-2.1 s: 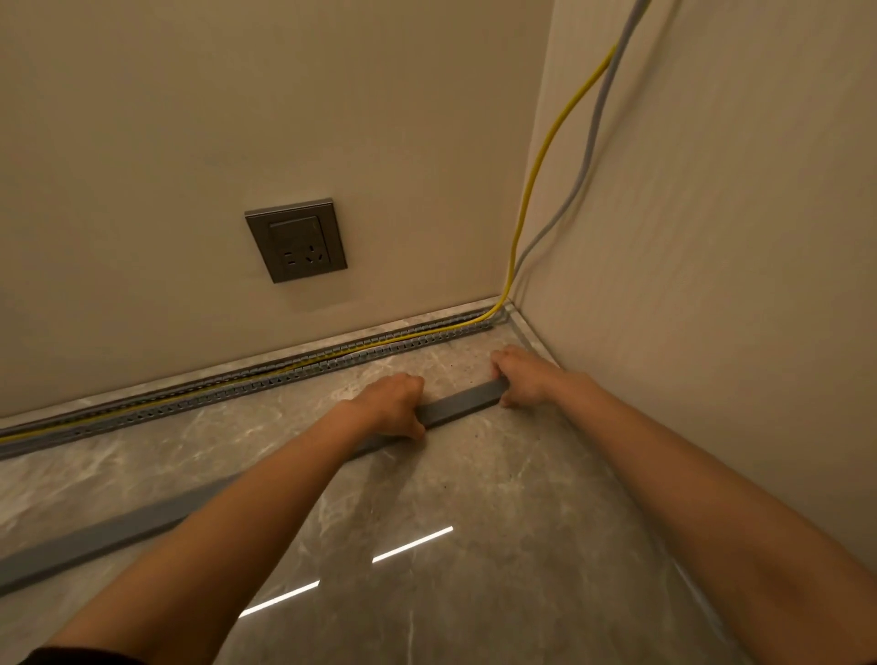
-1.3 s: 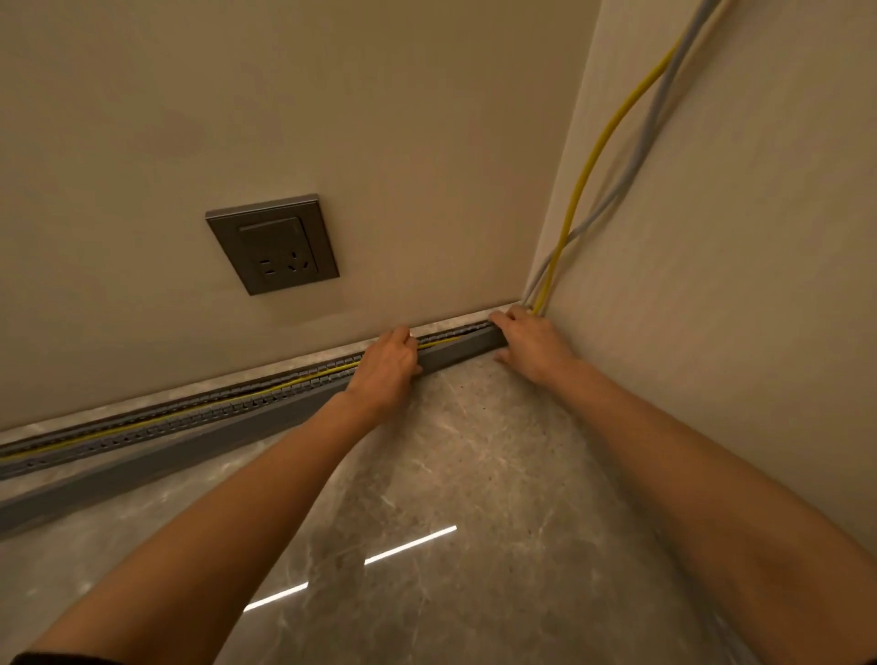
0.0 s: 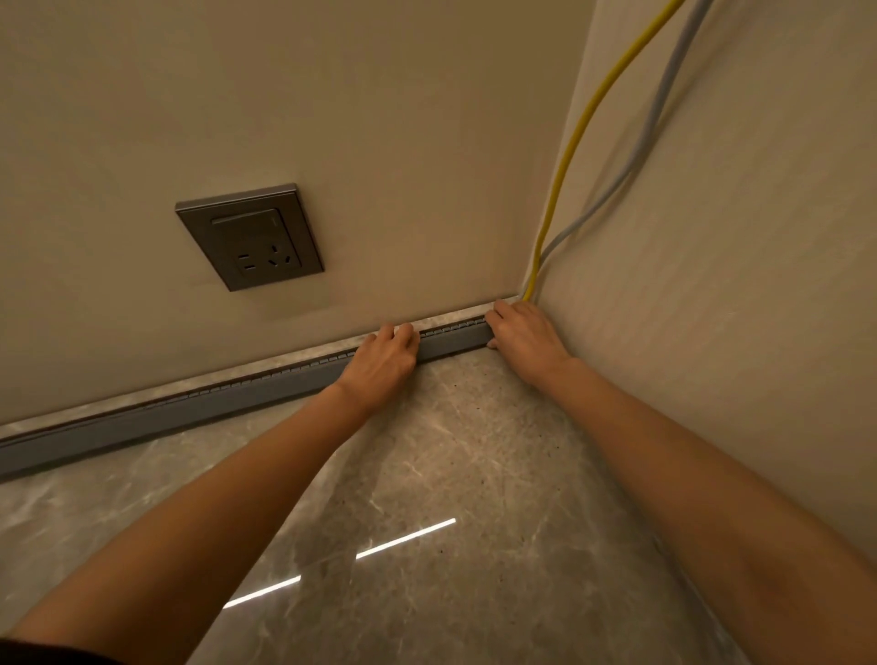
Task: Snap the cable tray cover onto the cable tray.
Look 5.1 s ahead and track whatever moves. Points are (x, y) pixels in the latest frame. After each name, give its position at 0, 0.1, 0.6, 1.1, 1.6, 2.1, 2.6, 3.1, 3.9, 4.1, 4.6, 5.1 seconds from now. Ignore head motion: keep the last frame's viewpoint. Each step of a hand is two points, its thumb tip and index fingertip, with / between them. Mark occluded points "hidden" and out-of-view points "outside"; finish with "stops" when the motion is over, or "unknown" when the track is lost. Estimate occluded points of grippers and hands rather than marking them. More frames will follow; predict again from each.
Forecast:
long gray cable tray cover: (206, 406) (205, 406) (215, 415) (236, 414) (245, 413) (244, 416) (178, 435) (171, 436) (138, 446) (95, 456) (64, 466) (55, 469)
gray slotted cable tray: (206, 391) (206, 391) (220, 396) (231, 395) (239, 396) (238, 398) (186, 408) (184, 410) (155, 416) (117, 420) (108, 427) (115, 428)
left hand: (397, 350)/(410, 321) (403, 343)/(417, 314) (423, 356)/(416, 331) (456, 344)/(459, 331) (474, 350)/(459, 330) (475, 351)/(464, 341) (374, 390)/(359, 364) (370, 386)/(358, 364) (336, 398)/(326, 372) (290, 411)/(275, 384) (269, 415)/(257, 393) (244, 417)/(247, 406)
right hand: (507, 368)/(509, 350) (502, 351)/(502, 336) (500, 338)/(492, 318) (501, 346)/(494, 325) (495, 348)/(496, 326) (499, 351)/(499, 335) (424, 376)/(431, 350) (405, 377)/(410, 351) (383, 386)/(391, 353) (341, 396)/(349, 364) (294, 409)/(307, 374) (291, 411)/(303, 384)

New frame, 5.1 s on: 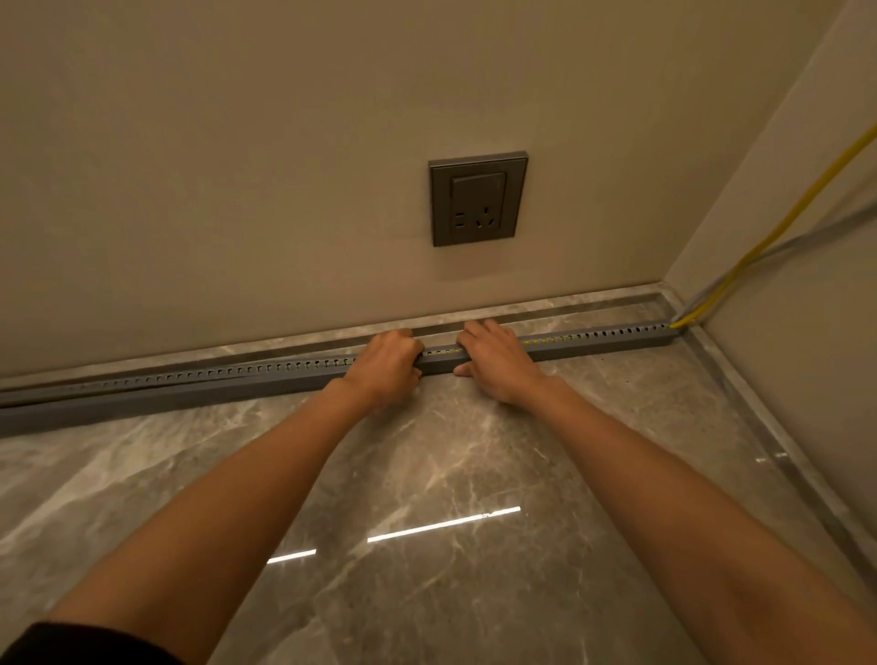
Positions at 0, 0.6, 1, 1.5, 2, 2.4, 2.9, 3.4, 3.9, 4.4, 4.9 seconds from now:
long gray cable tray cover: (267, 387) (203, 394) (209, 395) (280, 383) (264, 388) (257, 389) (286, 389) (272, 387) (230, 395) (218, 396) (204, 402)
gray slotted cable tray: (267, 369) (202, 374) (209, 375) (279, 369) (262, 373) (255, 373) (285, 372) (271, 371) (230, 381) (217, 381) (203, 387)
left hand: (415, 364)/(412, 355) (335, 375)/(329, 349) (334, 371)/(324, 363) (264, 382)/(265, 360) (242, 381)/(239, 368) (232, 390)/(234, 365) (144, 399)/(148, 379) (149, 391)/(153, 372) (41, 412)/(48, 401) (49, 404)/(55, 389) outside/(5, 408)
right hand: (452, 365)/(459, 342) (370, 373)/(383, 349) (363, 375)/(375, 351) (304, 386)/(323, 360) (268, 387)/(284, 361) (261, 390)/(282, 360) (173, 402)/(199, 375) (173, 400)/(199, 377) (87, 415)/(120, 391) (73, 412)/(102, 386) (38, 418)/(80, 396)

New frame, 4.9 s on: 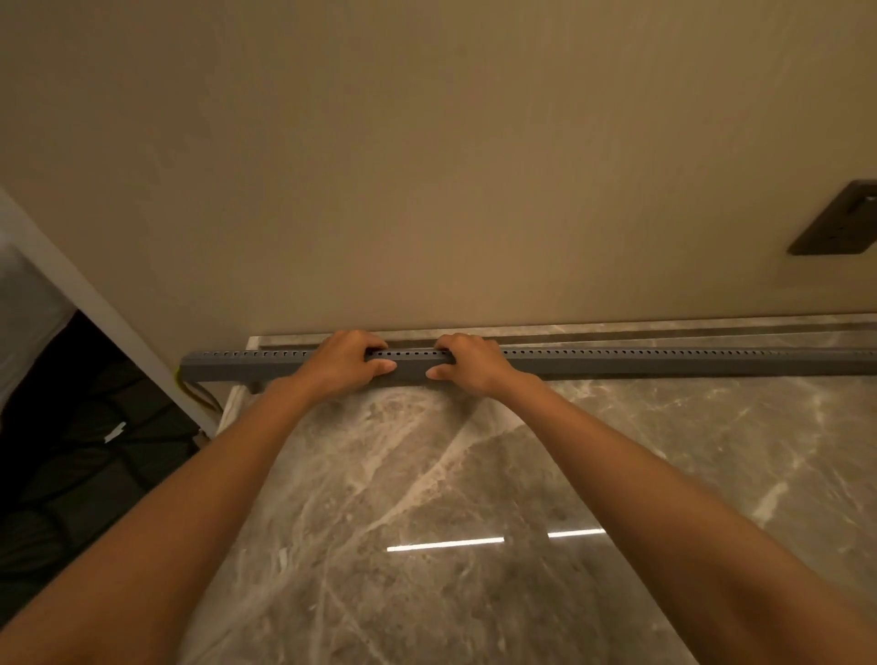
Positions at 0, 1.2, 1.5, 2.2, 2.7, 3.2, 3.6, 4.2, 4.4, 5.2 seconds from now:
long gray cable tray cover: (589, 367) (514, 367) (504, 366) (494, 363) (492, 361) (486, 364) (495, 361) (523, 351) (542, 350) (607, 337)
gray slotted cable tray: (589, 354) (512, 351) (502, 350) (492, 349) (490, 346) (483, 350) (493, 347) (524, 363) (542, 363) (606, 349)
left hand: (392, 362)/(384, 357) (266, 367)/(262, 349) (271, 368)/(265, 353) (222, 366)/(225, 355) (223, 351)/(228, 347) (222, 358)/(227, 352) (259, 390)/(245, 354) (308, 357)/(303, 330) (353, 365)/(346, 336) (379, 362)/(367, 346)
right hand: (425, 368)/(438, 354) (306, 372)/(328, 362) (292, 372)/(307, 354) (299, 368)/(321, 361) (301, 369)/(322, 365) (251, 365)/(272, 360) (297, 374)/(301, 347) (355, 362)/(349, 335) (423, 363)/(424, 330) (516, 347)/(514, 326)

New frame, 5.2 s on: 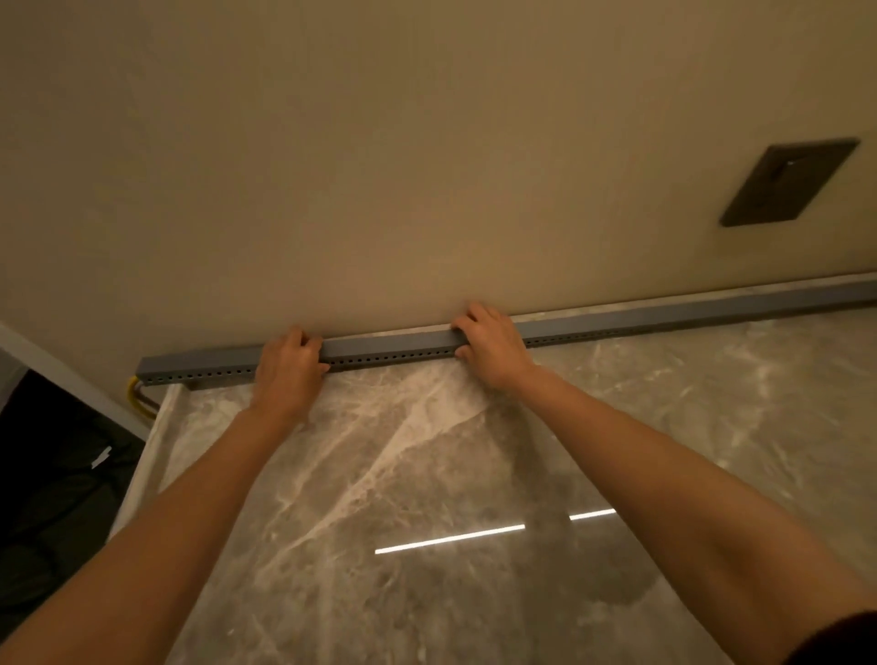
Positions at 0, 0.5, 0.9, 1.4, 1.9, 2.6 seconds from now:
long gray cable tray cover: (548, 328) (527, 333) (602, 328) (611, 324) (616, 320) (627, 318)
gray slotted cable tray: (548, 340) (527, 345) (603, 340) (612, 335) (616, 330) (628, 330)
left hand: (319, 372)/(306, 356) (602, 335)/(585, 320) (717, 321)/(698, 307) (704, 337)/(698, 320) (701, 332)/(709, 326) (726, 314)/(716, 297)
right hand: (458, 345)/(456, 323) (704, 323)/(690, 301) (822, 315)/(819, 294) (857, 304)/(853, 287) (866, 294)/(854, 282) (858, 305)/(853, 273)

